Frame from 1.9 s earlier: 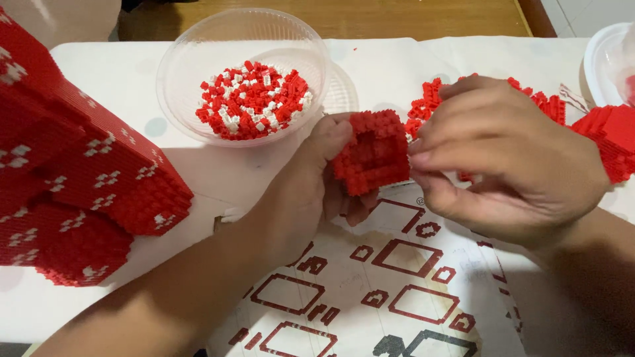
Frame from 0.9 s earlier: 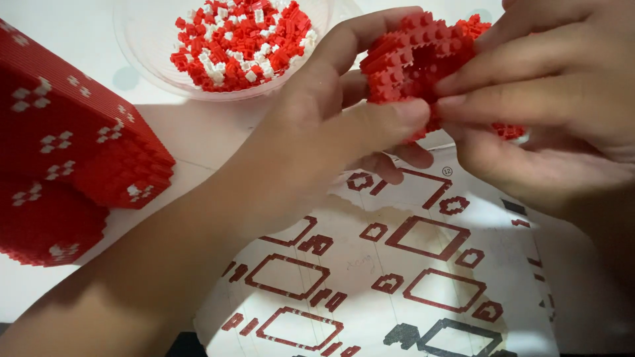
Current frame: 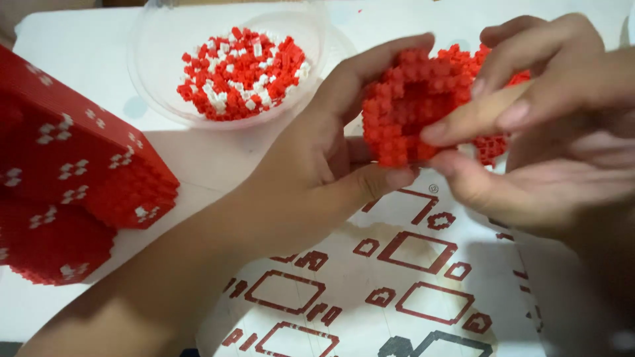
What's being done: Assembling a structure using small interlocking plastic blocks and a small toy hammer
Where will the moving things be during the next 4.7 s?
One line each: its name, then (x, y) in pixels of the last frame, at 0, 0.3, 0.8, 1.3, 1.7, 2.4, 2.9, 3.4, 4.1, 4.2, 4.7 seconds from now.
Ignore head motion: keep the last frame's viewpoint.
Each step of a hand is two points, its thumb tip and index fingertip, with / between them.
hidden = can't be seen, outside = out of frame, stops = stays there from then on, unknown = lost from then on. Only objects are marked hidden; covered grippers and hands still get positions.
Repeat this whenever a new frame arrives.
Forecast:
hollow red block assembly: (414, 109) (418, 108) (416, 108) (417, 108) (414, 108) (402, 117) (398, 105) (404, 131) (411, 134) (416, 126) (425, 133)
left hand: (416, 173)/(417, 46) (408, 160)/(418, 41) (405, 155)/(413, 46) (409, 155)/(412, 44) (404, 154)/(410, 44) (386, 159)/(402, 63) (399, 146)/(389, 60) (399, 137)/(412, 90) (401, 149)/(404, 89) (384, 129)/(391, 93) (374, 121)/(376, 100)
right hand: (437, 135)/(491, 123) (434, 142)/(501, 134) (433, 161)/(519, 147) (434, 153)/(529, 146) (428, 170)/(515, 158) (421, 149)/(472, 160) (416, 148)/(437, 135) (422, 126)/(434, 116) (441, 139)/(437, 129) (487, 164)/(455, 130) (428, 115)/(443, 74)

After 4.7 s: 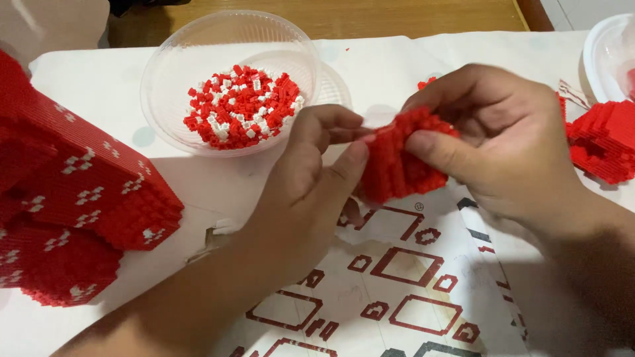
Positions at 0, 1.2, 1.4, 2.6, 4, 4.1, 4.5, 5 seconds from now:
hollow red block assembly: (405, 157) (375, 206) (377, 205) (376, 203) (335, 148) (340, 144) (367, 132) (403, 149)
left hand: (359, 148)/(361, 129) (358, 193)/(386, 179) (356, 189)/(388, 179) (363, 191)/(394, 173) (302, 132)/(331, 109) (300, 126)/(332, 109) (326, 129)/(346, 124) (363, 162)/(380, 105)
right hand: (407, 142)/(418, 107) (397, 201)/(387, 172) (396, 203)/(387, 172) (397, 202)/(390, 171) (445, 176)/(466, 169) (444, 165)/(467, 162) (467, 163)/(463, 161) (441, 108)/(464, 93)

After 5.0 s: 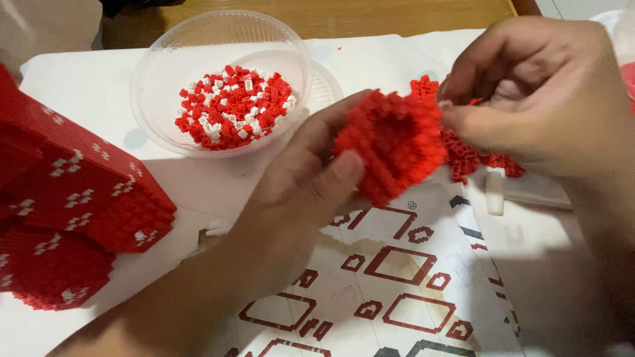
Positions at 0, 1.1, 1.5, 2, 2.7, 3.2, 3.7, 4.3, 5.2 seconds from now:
hollow red block assembly: (393, 146) (378, 161) (377, 163) (377, 164) (379, 166) (381, 170) (379, 169) (378, 168) (370, 167)
tiny white brick: (444, 104) (441, 174) (406, 180) (399, 200) (400, 202) (402, 205) (400, 205) (400, 205) (389, 176)
left hand: (352, 159)/(370, 103) (394, 207)/(383, 104) (369, 204)/(380, 116) (375, 209)/(375, 114) (371, 215)/(379, 117) (381, 215)/(377, 119) (377, 213)/(381, 118) (372, 214)/(379, 119) (366, 192)/(377, 124)
right hand: (432, 105)/(455, 89) (432, 194)/(435, 150) (402, 197)/(413, 179) (410, 219)/(410, 201) (403, 216)/(411, 206) (405, 211)/(416, 213) (402, 217)/(414, 210) (400, 207)/(413, 213) (391, 172)/(398, 166)

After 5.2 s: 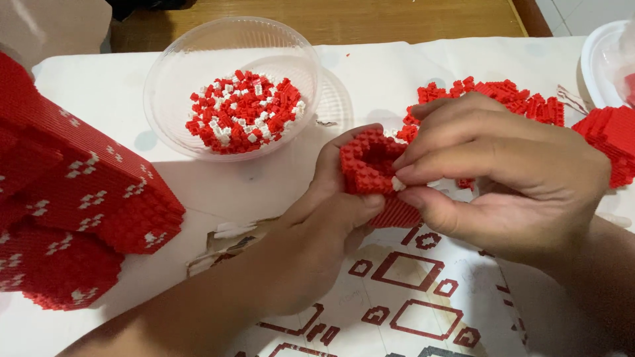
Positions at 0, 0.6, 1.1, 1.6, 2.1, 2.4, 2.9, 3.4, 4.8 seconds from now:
hollow red block assembly: (379, 175) (379, 184) (380, 185) (381, 185) (382, 186) (382, 188) (405, 205) (425, 224) (444, 323)
tiny white brick: (398, 183) (396, 190) (395, 193) (396, 196) (396, 197) (397, 201) (406, 210) (405, 208) (447, 290)
left hand: (374, 199)/(385, 132) (371, 202)/(390, 140) (372, 201)/(389, 139) (373, 205)/(388, 140) (374, 203)/(388, 141) (373, 211)/(385, 139) (375, 186)/(385, 155) (424, 259)/(424, 200) outside/(445, 280)
right hand: (400, 179)/(407, 174) (406, 191)/(405, 179) (414, 191)/(403, 183) (415, 199)/(402, 187) (415, 205)/(401, 189) (404, 199)/(403, 194) (429, 179)/(412, 157) (450, 174)/(448, 170) (603, 309)/(567, 280)

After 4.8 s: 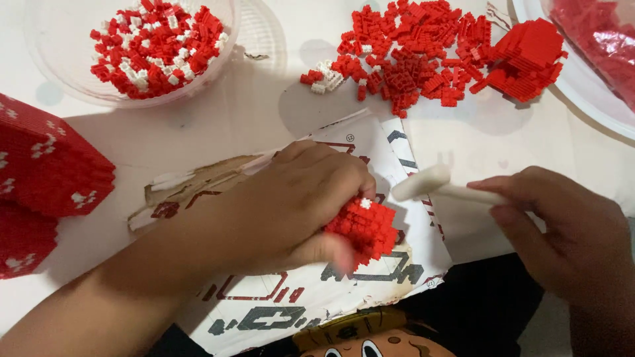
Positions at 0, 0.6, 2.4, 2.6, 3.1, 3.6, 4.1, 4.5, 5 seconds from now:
hollow red block assembly: (362, 230) (353, 226) (351, 222) (350, 222) (353, 224) (353, 218) (360, 208) (360, 195) (370, 180)
small white toy hammer: (456, 190) (427, 212) (480, 214) (439, 233) (467, 205) (504, 166) (411, 144) stops
tiny white brick: (365, 203) (365, 198) (365, 196) (364, 196) (366, 198) (366, 195) (376, 203) (371, 227) (374, 210)
left hand: (352, 271)/(368, 197) (364, 296)/(385, 206) (356, 265)/(382, 205) (355, 265)/(381, 209) (356, 267)/(384, 214) (355, 268)/(388, 179) (367, 235)/(374, 164) (370, 225)/(380, 198) (371, 210)/(371, 185)
right hand: (499, 205)/(476, 186) (476, 220)/(455, 202) (505, 237)/(482, 207) (501, 243)/(486, 226) (521, 243)/(498, 230) (536, 201)/(509, 186) (455, 185)/(470, 152) (382, 233)/(407, 221) (398, 213)/(415, 203)

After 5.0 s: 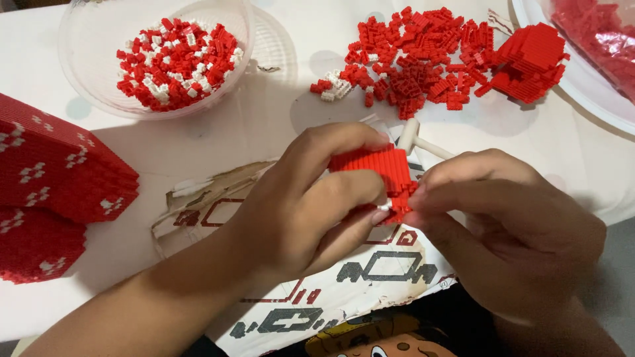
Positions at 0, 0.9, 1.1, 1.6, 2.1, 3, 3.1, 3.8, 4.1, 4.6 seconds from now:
hollow red block assembly: (379, 178) (387, 172) (384, 173) (388, 171) (381, 160) (364, 175) (360, 170) (387, 223) (386, 224) (371, 188)
tiny white brick: (384, 205) hidden hidden hidden (353, 174) (363, 135) (364, 132) (500, 183) (488, 173) hidden
left hand: (381, 206)/(380, 182) (375, 169)/(380, 150) (368, 165)/(374, 140) (370, 175)/(371, 152) (363, 180)/(353, 167) (352, 148)/(362, 133) (357, 173)/(370, 122) (386, 280)/(400, 190) (385, 280)/(400, 184) (385, 248)/(393, 170)
right hand: (406, 209)/(422, 199) (404, 209)/(460, 256) (404, 209)/(454, 253) (400, 208)/(456, 251) (405, 171)/(463, 194) (359, 143)/(356, 131) (367, 138)/(366, 124) (495, 190)/(522, 173) (489, 175)/(497, 163) (472, 259)/(476, 222)

